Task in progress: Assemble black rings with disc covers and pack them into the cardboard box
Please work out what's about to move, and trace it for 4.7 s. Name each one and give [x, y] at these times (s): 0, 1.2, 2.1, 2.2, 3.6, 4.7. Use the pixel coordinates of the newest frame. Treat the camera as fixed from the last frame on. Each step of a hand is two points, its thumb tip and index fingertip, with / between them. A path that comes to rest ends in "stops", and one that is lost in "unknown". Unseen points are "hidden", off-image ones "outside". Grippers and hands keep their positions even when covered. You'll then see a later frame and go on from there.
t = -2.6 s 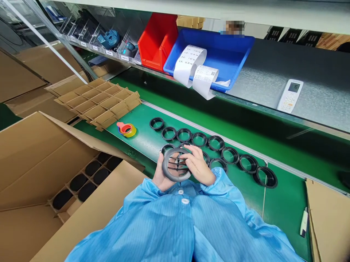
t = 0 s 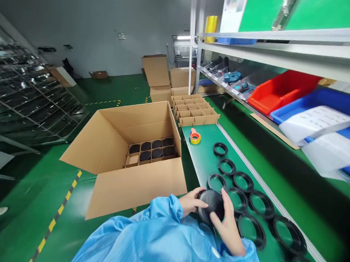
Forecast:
black louvered disc cover: [211, 206] [133, 160] stops
large open cardboard box: [137, 156] [137, 156] [137, 156] [137, 156] [147, 136] [149, 149]
left hand: [208, 208]/[208, 192] [139, 160]/[130, 156] [141, 161]/[137, 157] [141, 161]/[139, 157] [154, 166]/[155, 165] [132, 155]/[129, 151]

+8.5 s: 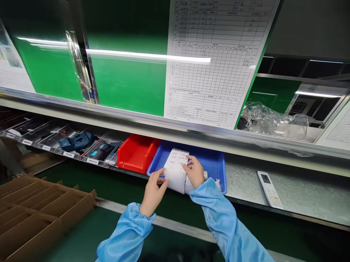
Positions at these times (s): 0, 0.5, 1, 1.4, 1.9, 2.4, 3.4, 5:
white weight label: hidden [179, 171] [177, 175] [161, 209] [165, 228] [173, 201] [182, 187] hidden
white QR code label: hidden hidden hidden [197, 177] [197, 177] [197, 177] [201, 183] hidden
strip of QR code labels: [192, 183] [192, 183] [192, 183] [192, 183] [192, 183] [195, 183] [200, 187] hidden
left hand: [167, 179]/[164, 171] [174, 158]/[178, 155] [178, 154]/[179, 156] [175, 156]/[174, 152] [181, 193]/[183, 178] [185, 179]/[185, 170] [197, 171]/[198, 165] unknown
right hand: [183, 165]/[185, 159] [187, 169]/[185, 164] [185, 169]/[185, 169] [176, 212]/[174, 214] [171, 220]/[179, 212] [205, 175]/[203, 172] [205, 182]/[203, 181] unknown

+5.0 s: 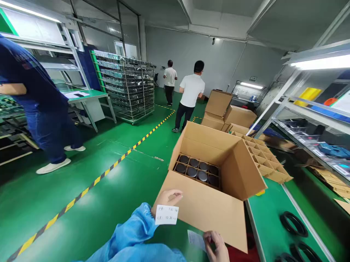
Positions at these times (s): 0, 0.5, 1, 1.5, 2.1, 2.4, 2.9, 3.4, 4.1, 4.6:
large open cardboard box: [211, 178] [211, 178] [211, 178] [211, 178] [211, 178] [210, 150] [198, 145] [185, 144] [165, 139] [165, 139]
white weight label: [167, 215] [75, 191] [117, 138] [150, 128] [162, 140] [170, 146] [173, 149] [166, 158] [168, 162] [168, 162]
white QR code label: hidden [118, 186] [137, 153] [160, 140] [162, 150] [162, 155] [167, 161] [168, 162] [170, 164] [170, 164]
left hand: [181, 198]/[182, 197] [96, 173]/[98, 175] [125, 132]/[125, 135] [158, 129]/[158, 132] [168, 143]/[172, 147] [175, 150]/[184, 148] [177, 151]/[184, 151] [169, 160]/[171, 162] [173, 161]/[174, 162] [173, 161]/[174, 162]

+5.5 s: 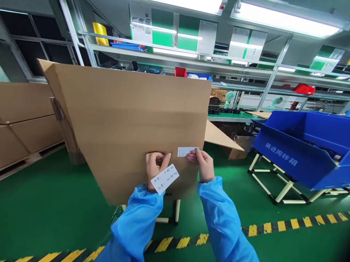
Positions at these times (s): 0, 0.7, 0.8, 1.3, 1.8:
white weight label: [165, 179] [189, 169] [189, 169] [188, 162] [187, 161]
left hand: [169, 156]/[164, 159] [172, 163]/[174, 166] [177, 166]/[177, 168] [178, 161]/[177, 162] [178, 160]/[177, 161]
right hand: [196, 151]/[191, 155] [200, 167]/[200, 170] [199, 166]/[199, 169] [197, 160]/[198, 161] [197, 157]/[197, 160]

